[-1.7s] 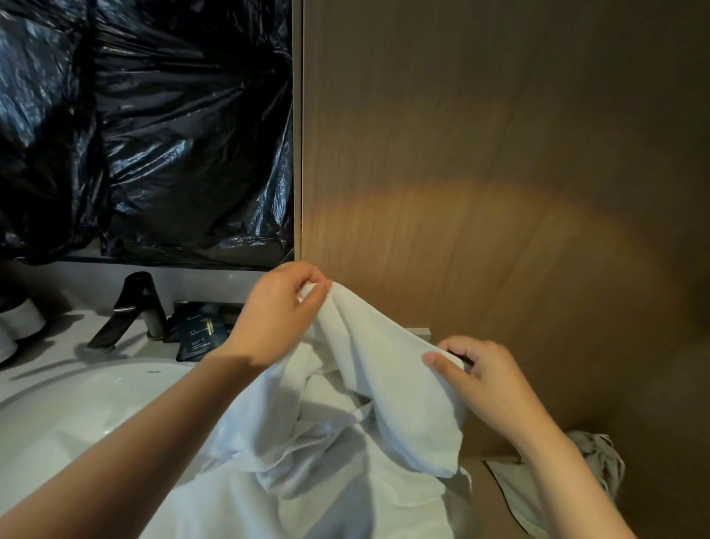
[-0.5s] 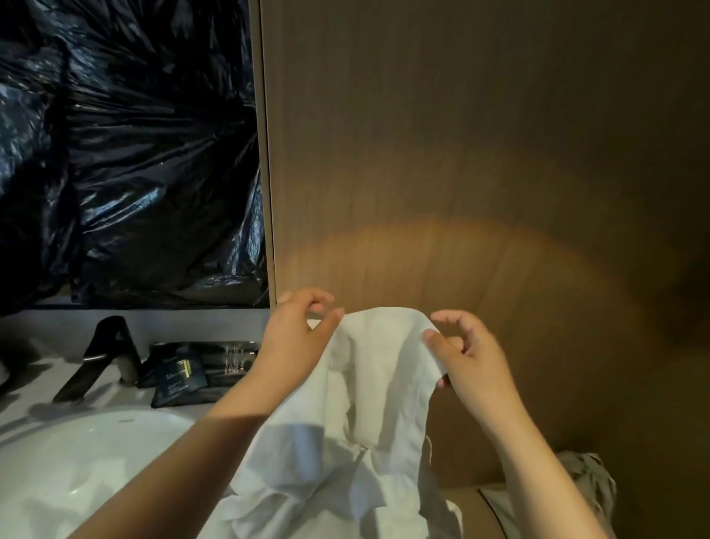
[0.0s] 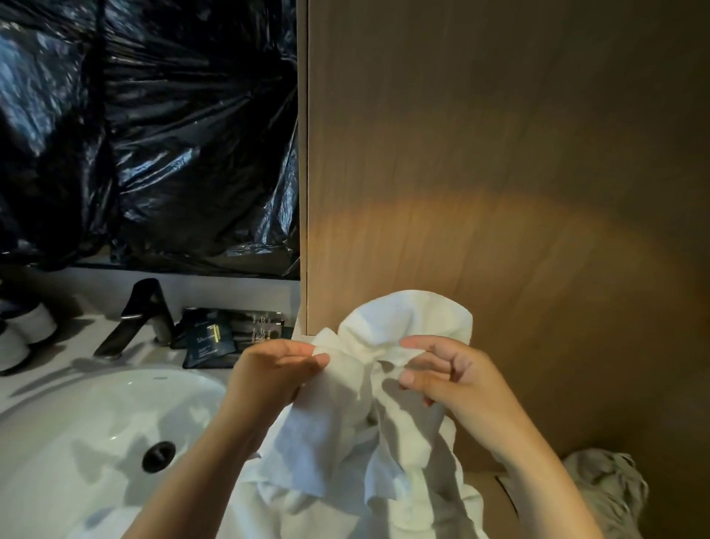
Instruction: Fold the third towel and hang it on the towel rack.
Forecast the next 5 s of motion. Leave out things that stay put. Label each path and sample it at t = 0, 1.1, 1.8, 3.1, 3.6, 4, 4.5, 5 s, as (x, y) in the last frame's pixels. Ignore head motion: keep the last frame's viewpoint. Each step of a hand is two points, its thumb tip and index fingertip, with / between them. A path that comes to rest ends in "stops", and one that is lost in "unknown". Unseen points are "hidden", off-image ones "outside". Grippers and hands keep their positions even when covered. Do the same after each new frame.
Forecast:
small white towel: (372, 395) (354, 411) (354, 416) (332, 379) (327, 320) (365, 335) (344, 405) (339, 423)
left hand: (329, 361)/(325, 359) (326, 364)/(339, 362) (339, 384)/(350, 369) (312, 289)/(334, 290) (300, 149)/(327, 137) (305, 153)/(330, 141) (296, 256)/(314, 247) (276, 268)/(292, 263)
right hand: (400, 374)/(397, 346) (357, 365)/(356, 380) (353, 369)/(355, 375) (332, 313)/(334, 320) (363, 227)/(359, 260) (380, 225)/(391, 260) (385, 366)/(389, 387) (419, 404)/(425, 420)

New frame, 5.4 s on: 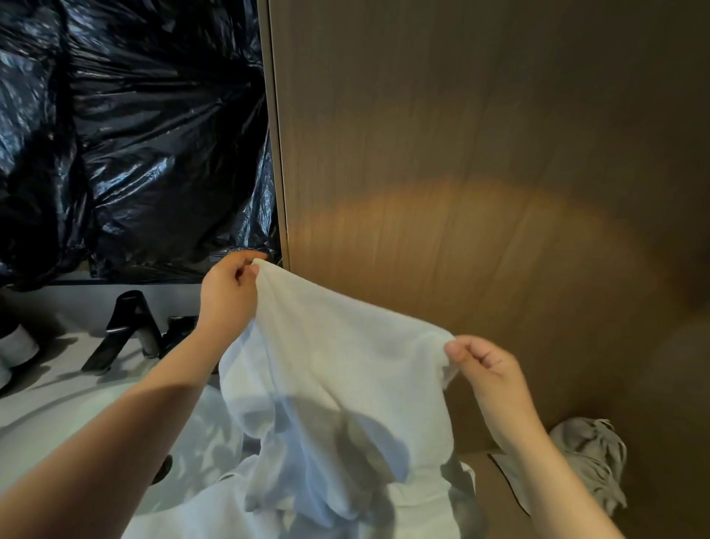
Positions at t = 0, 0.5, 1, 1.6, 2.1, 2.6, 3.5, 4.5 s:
small white towel: (338, 395) (345, 393) (348, 381) (372, 265) (373, 230) (366, 307) (387, 425) (388, 393)
left hand: (249, 263)/(262, 255) (244, 267)/(256, 258) (239, 258)/(251, 251) (189, 107)/(200, 94) (162, 35)/(176, 9) (229, 164)/(235, 148) (378, 347)/(375, 340) (361, 387)/(353, 398)
right hand: (446, 343)/(437, 358) (442, 351)/(475, 379) (459, 319)/(488, 349) (533, 112)/(535, 119) (563, 54)/(564, 71) (497, 199)/(505, 198) (407, 361)/(396, 361) (424, 306)/(418, 316)

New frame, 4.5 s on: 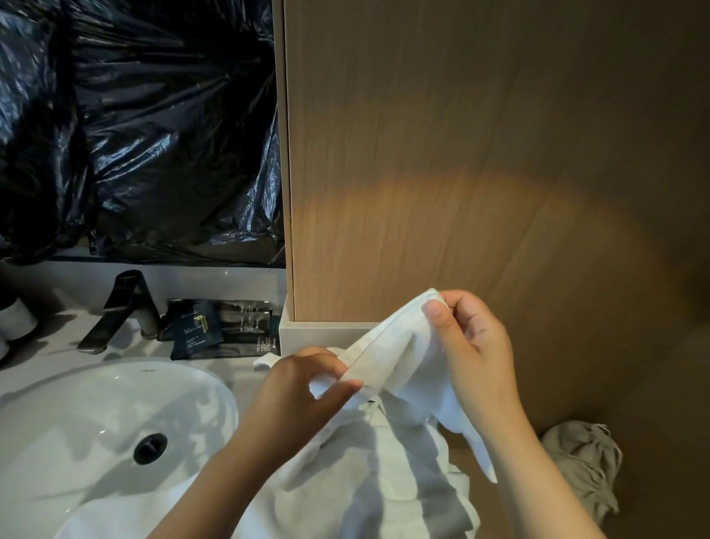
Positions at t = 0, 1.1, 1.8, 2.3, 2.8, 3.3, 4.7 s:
small white towel: (388, 389) (442, 327) (442, 312) (414, 263) (385, 272) (369, 315) (362, 420)
left hand: (360, 380)/(351, 392) (313, 337)/(309, 357) (274, 256)/(276, 275) (254, 131)/(256, 148) (257, 117)/(248, 110) (298, 175)/(292, 187) (342, 366)/(340, 355)
right hand: (430, 302)/(423, 311) (505, 206)/(497, 214) (562, 167)/(552, 176) (604, 126)/(583, 142) (604, 122)/(577, 147) (522, 192)/(509, 215) (379, 350)/(375, 357)

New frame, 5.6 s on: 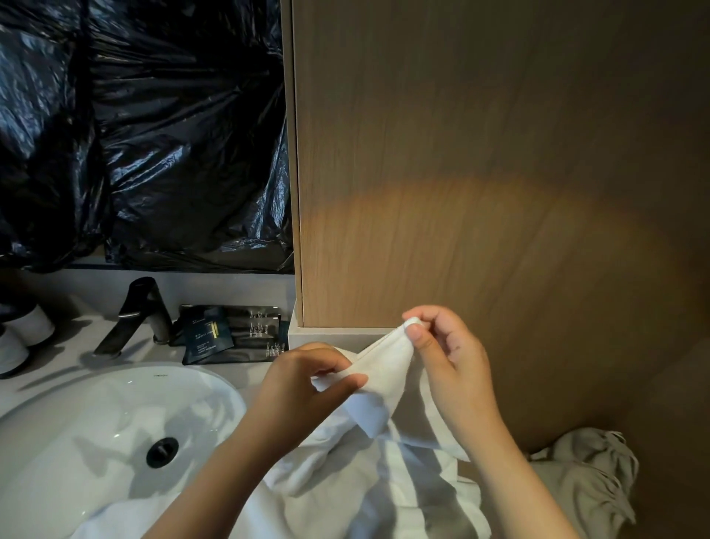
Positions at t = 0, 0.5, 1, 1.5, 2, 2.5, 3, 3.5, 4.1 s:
small white towel: (383, 411) (424, 352) (427, 335) (434, 290) (400, 247) (393, 265) (400, 265) (392, 339) (391, 386)
left hand: (363, 377)/(354, 389) (340, 358)/(338, 360) (307, 327)/(303, 338) (278, 241)/(278, 236) (243, 122)/(248, 135) (245, 123)/(245, 133) (254, 85)/(269, 94) (293, 204)/(291, 217) (334, 289)/(336, 298)
right hand: (409, 326)/(403, 323) (483, 243)/(470, 237) (527, 222)/(514, 217) (593, 155)/(580, 150) (616, 118)/(606, 105) (581, 156)/(577, 140) (607, 133)/(615, 109) (539, 238)/(539, 228) (483, 303)/(464, 299)

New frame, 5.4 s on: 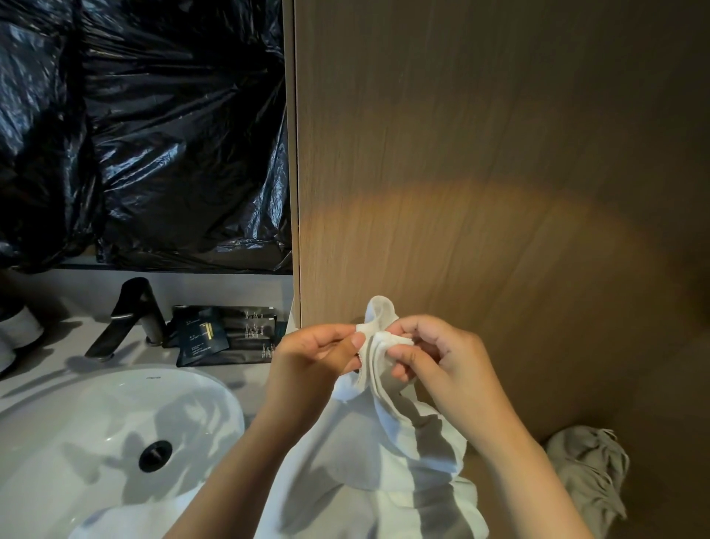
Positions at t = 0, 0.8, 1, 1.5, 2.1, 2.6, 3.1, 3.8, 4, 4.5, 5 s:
small white towel: (372, 428) (374, 419) (366, 409) (368, 353) (390, 237) (390, 255) (386, 278) (426, 271) (429, 275) (429, 287) (365, 312)
left hand: (357, 339)/(367, 331) (360, 340)/(364, 323) (339, 319)/(343, 304) (327, 245)/(330, 230) (308, 87)/(310, 55) (336, 99)/(337, 68) (405, 131)/(388, 117) (382, 214)/(375, 239) (385, 238)/(348, 272) (401, 275)/(388, 231) (333, 285)/(332, 290)
right hand: (392, 347)/(385, 342) (389, 344)/(392, 344) (394, 367)/(399, 368) (436, 311)/(436, 307) (484, 117)/(481, 121) (482, 141)/(487, 139) (431, 137)/(429, 134) (430, 90)/(427, 117) (442, 82)/(440, 111) (448, 70)/(444, 101) (473, 133)/(467, 166)

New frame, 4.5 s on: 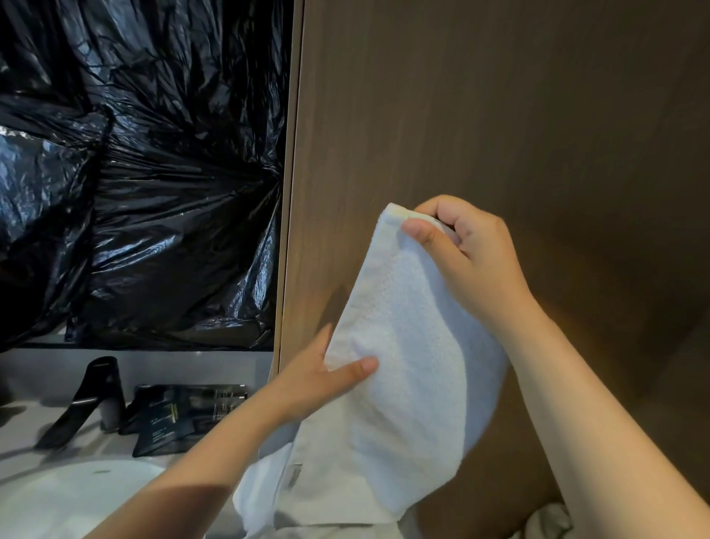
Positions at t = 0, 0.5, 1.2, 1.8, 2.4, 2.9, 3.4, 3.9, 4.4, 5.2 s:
small white towel: (399, 372) (345, 395) outside outside outside outside (344, 532) (365, 531) outside outside
left hand: (375, 361)/(364, 319) (317, 371)/(314, 374) (343, 512)/(330, 486) (198, 538)/(199, 534) outside/(197, 526) outside/(216, 500) (275, 477)/(282, 438) outside/(303, 501) outside outside
right hand: (407, 215)/(405, 232) (428, 249)/(424, 273) (459, 485)/(463, 497) (318, 510)/(319, 502) outside/(256, 473) (252, 505)/(269, 505) (386, 440)/(383, 451) (396, 438)/(391, 452) (306, 451)/(319, 467) (270, 533)/outside

